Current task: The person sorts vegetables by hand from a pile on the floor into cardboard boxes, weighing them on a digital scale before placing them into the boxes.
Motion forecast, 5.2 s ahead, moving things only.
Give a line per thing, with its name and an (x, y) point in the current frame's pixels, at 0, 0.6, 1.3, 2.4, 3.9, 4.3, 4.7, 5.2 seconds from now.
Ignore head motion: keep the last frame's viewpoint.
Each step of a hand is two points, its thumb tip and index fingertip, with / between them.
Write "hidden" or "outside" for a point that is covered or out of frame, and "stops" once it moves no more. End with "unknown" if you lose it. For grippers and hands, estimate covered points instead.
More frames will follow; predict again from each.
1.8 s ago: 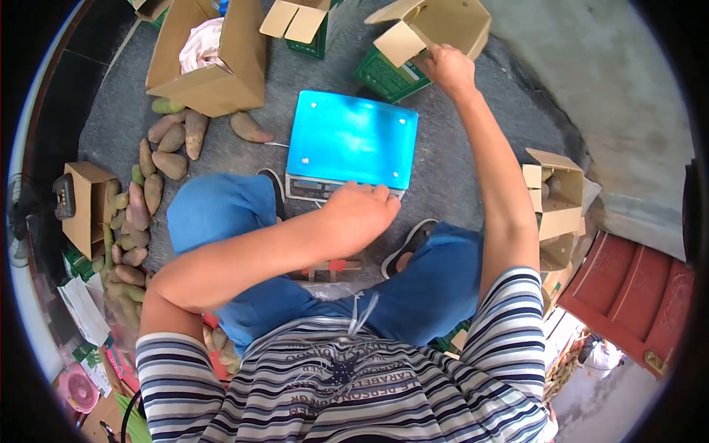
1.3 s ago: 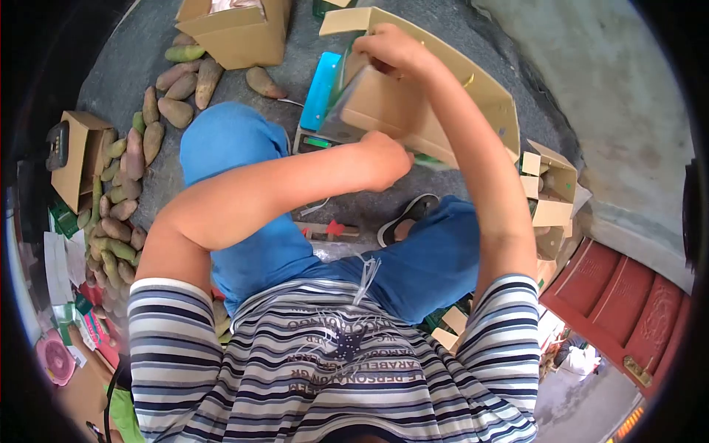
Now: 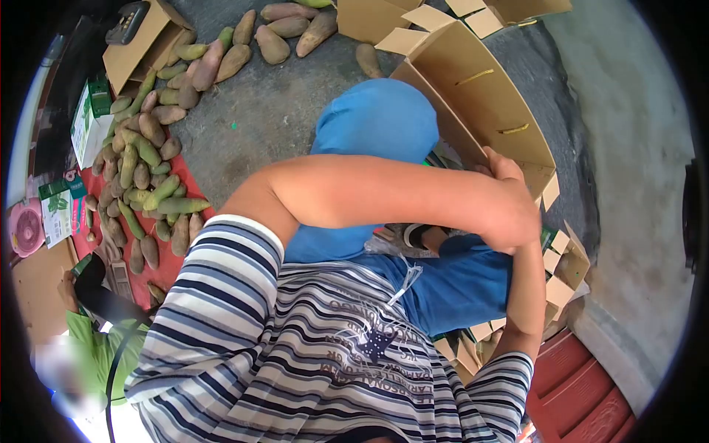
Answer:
open cardboard box with yellow handles: (471, 111) (468, 103) (459, 103) (458, 100) (455, 101) (459, 98) stops
large pink-purple sweet potato: (207, 66) (207, 66) (212, 57) (211, 85) (304, 137) stops
tapered brown sweet potato: (233, 62) (233, 62) (233, 62) (233, 62) (252, 85) (287, 123) stops
plump brown sweet potato: (271, 44) (271, 44) (271, 44) (271, 44) (271, 44) (271, 44) (272, 46) (304, 78)
left hand: (502, 240)/(507, 225) (301, 26)/(295, 18) (217, 73)/(200, 64) (216, 81)/(193, 89) (255, 97)/(247, 76) (290, 114)/(284, 98) (284, 47)/(260, 55) (306, 79)/(298, 86)
right hand: (483, 165)/(484, 153) (476, 164)/(483, 152) (474, 158)/(477, 151) stops

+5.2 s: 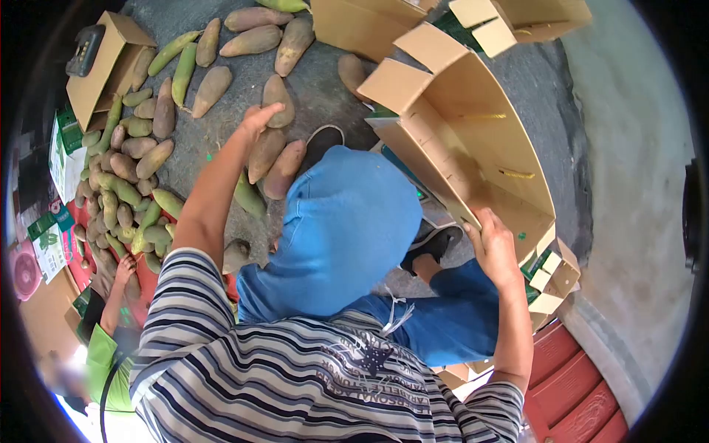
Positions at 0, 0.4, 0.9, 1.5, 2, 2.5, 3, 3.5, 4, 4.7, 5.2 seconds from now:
open cardboard box with yellow handles: (463, 144) (475, 153) (473, 175) (480, 175) (490, 189) (503, 214) (505, 196) (498, 184) (496, 172) (486, 151) (490, 191)
large pink-purple sweet potato: (285, 168) (285, 168) (285, 168) (289, 151) (302, 48) (433, 145) (437, 125) stops
plump brown sweet potato: (278, 101) (346, 53) (428, 126) stops
open cardboard box with yellow handles: hidden hidden hidden hidden (485, 333) (485, 333) (505, 316) (528, 331) (609, 264) (553, 112) (545, 98)
left hand: (281, 104)/(273, 108) (369, 121)/(353, 35) (483, 106)/(490, 76) (289, 184)/(275, 170) (391, 165)/(372, 102) (486, 214)/(506, 187) (473, 225)/(486, 210) (481, 216)/(485, 209) (481, 212)/(481, 204) (479, 213)/(477, 205) (484, 210)/(496, 208)
right hand: (470, 227)/(473, 212) (471, 230)/(478, 213) (465, 234)/(474, 222) (471, 228)/(481, 216) (467, 227)/(476, 217) (497, 324)/(504, 328) (478, 335)/(479, 335) (500, 358)/(501, 358) (604, 288)/(606, 283) (562, 92)/(564, 94) (494, 342)/(491, 346)

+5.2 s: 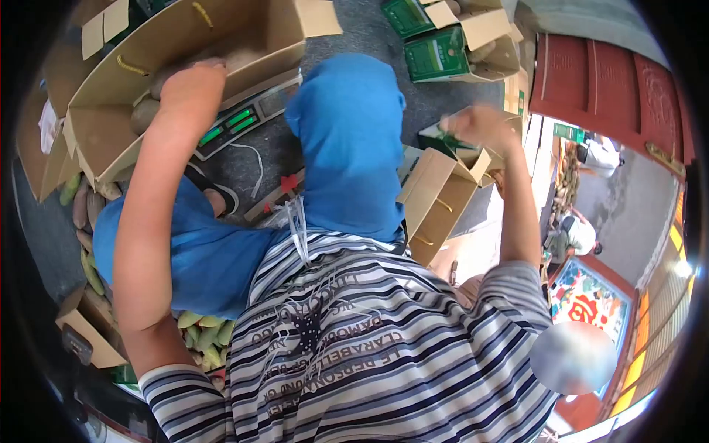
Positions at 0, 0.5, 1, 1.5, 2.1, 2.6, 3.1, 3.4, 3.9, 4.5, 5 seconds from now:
open cardboard box with yellow handles: (188, 78) (198, 71) (198, 65) (184, 56) (176, 60) (169, 60) (168, 63) (171, 65) (170, 62) (181, 62) (189, 63)
open cardboard box with yellow handles: (435, 205) (439, 234) (440, 158) (411, 45) (393, 3) outside outside outside stops
left hand: (207, 87)/(224, 64) (211, 97)/(216, 70) (213, 98)/(217, 73) (207, 96)/(222, 68) (205, 90)/(209, 84) (207, 95)/(208, 90) (213, 97)/(213, 90) (212, 94)/(212, 86) (215, 82)/(217, 79) (202, 91)/(207, 80) (207, 98)/(226, 62)
right hand: (443, 120)/(458, 124) (449, 224)/(460, 228) (413, 183)/(417, 182) (388, 78)/(398, 74) (398, 55)/(406, 56) outside outside outside (213, 63)/(213, 52) (236, 67)/(238, 47) (400, 185)/(419, 172)

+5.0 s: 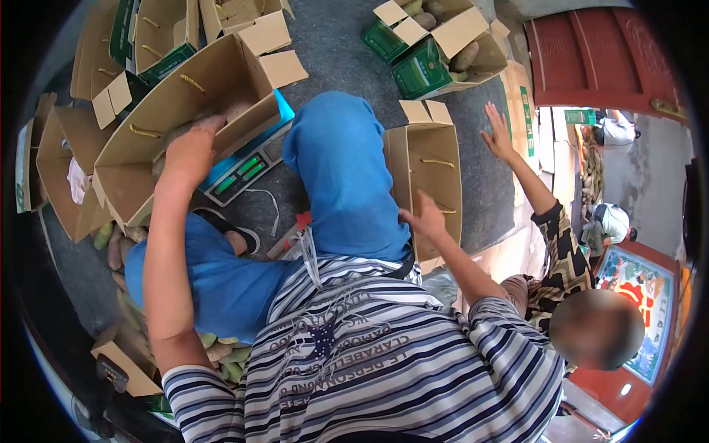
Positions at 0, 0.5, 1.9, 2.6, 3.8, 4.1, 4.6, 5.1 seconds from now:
open cardboard box with yellow handles: (188, 127) (188, 123) (203, 110) (210, 103) (213, 115) (203, 120) (200, 122) (196, 127)
open cardboard box with yellow handles: (423, 181) (409, 126) (346, 15) outside stops
cardboard box of sweet potatoes: (421, 24) (421, 24) (421, 24) (427, 16) (475, 173) (477, 197) (508, 206) (508, 206)
left hand: (208, 154)/(218, 122) (207, 155)/(220, 122) (212, 154)/(211, 138) (214, 149)/(219, 131) (216, 156)/(217, 141) (216, 156)/(214, 138) (216, 162)/(213, 136) (211, 163)/(208, 137)
right hand: (405, 206)/(423, 190) (388, 166)/(395, 165) (305, 3)/outside (435, 7)/(434, 0) (474, 213)/(474, 215) (473, 236)/(472, 237) (382, 120)/(374, 89) (510, 107)/(519, 92)

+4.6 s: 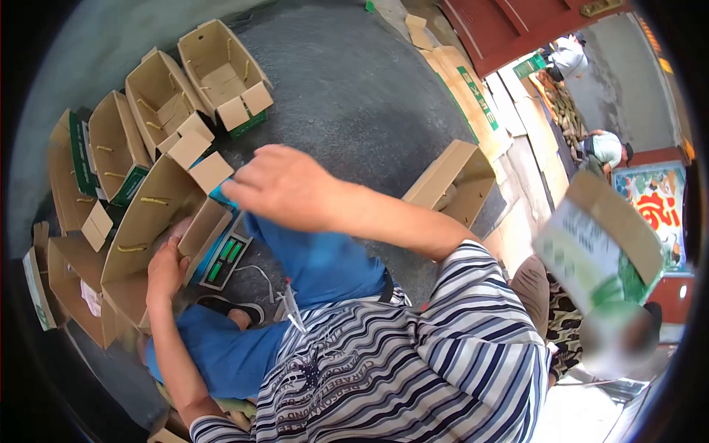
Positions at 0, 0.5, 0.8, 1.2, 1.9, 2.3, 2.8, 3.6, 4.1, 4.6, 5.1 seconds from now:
green and white cardboard box with tucked flaps: (598, 246) (598, 246) (392, 140) (384, 134) (335, 57) (265, 42) (272, 51) stops
right hand: (260, 201)/(240, 184) (381, 121)/(380, 103) (389, 151)/(411, 137) (363, 172)/(382, 164) (343, 86)/(349, 82) (265, 70)/(261, 56) (259, 76)/(253, 64) (189, 254)/(183, 243) (195, 250)/(188, 243) stops

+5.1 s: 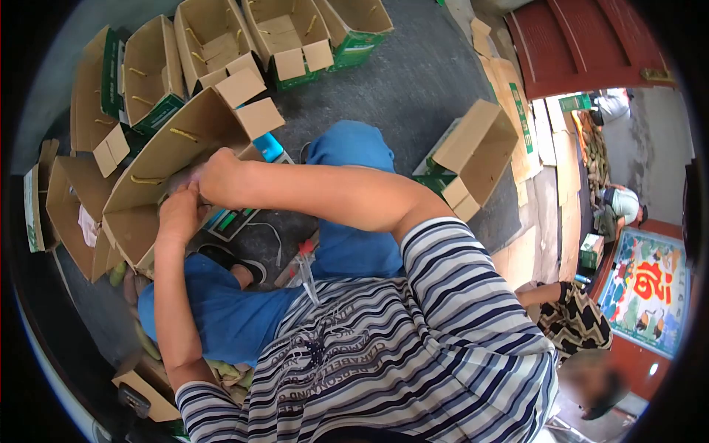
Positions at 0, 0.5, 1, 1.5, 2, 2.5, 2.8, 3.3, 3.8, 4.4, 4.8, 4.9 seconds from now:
open cardboard box with yellow handles: (183, 177) (189, 176) (186, 167) (188, 157) (184, 163) (175, 178) (158, 201) (163, 198) (167, 192) (163, 200) (166, 194) (166, 194)
oblong purplish sweet potato: hidden hidden hidden hidden hidden hidden hidden (218, 368) (224, 358) (230, 347) (176, 342) (151, 342)
open cardboard box with yellow handles: (471, 158) (471, 158) (473, 143) (415, 20) (391, 11) (380, 22) stops
left hand: (203, 211)/(196, 191) (204, 209)/(199, 188) (209, 206)/(203, 185) (207, 195)/(204, 183) (204, 199)/(199, 189) (205, 197)/(201, 181) (209, 202)/(208, 190) (215, 183)/(206, 172) (116, 286)/(103, 272) (237, 342)/(226, 339) (180, 333)/(171, 342) (160, 332)/(150, 343)
right hand: (227, 201)/(220, 189) (424, 72)/(437, 56) (458, 144)/(463, 148) (406, 39)/(411, 40) (381, 35)/(382, 21) (223, 192)/(197, 176) (219, 198)/(204, 184) (221, 185)/(212, 176) (210, 198)/(205, 184) (210, 194)/(208, 182) (214, 191)/(212, 179) (214, 191)/(213, 180)

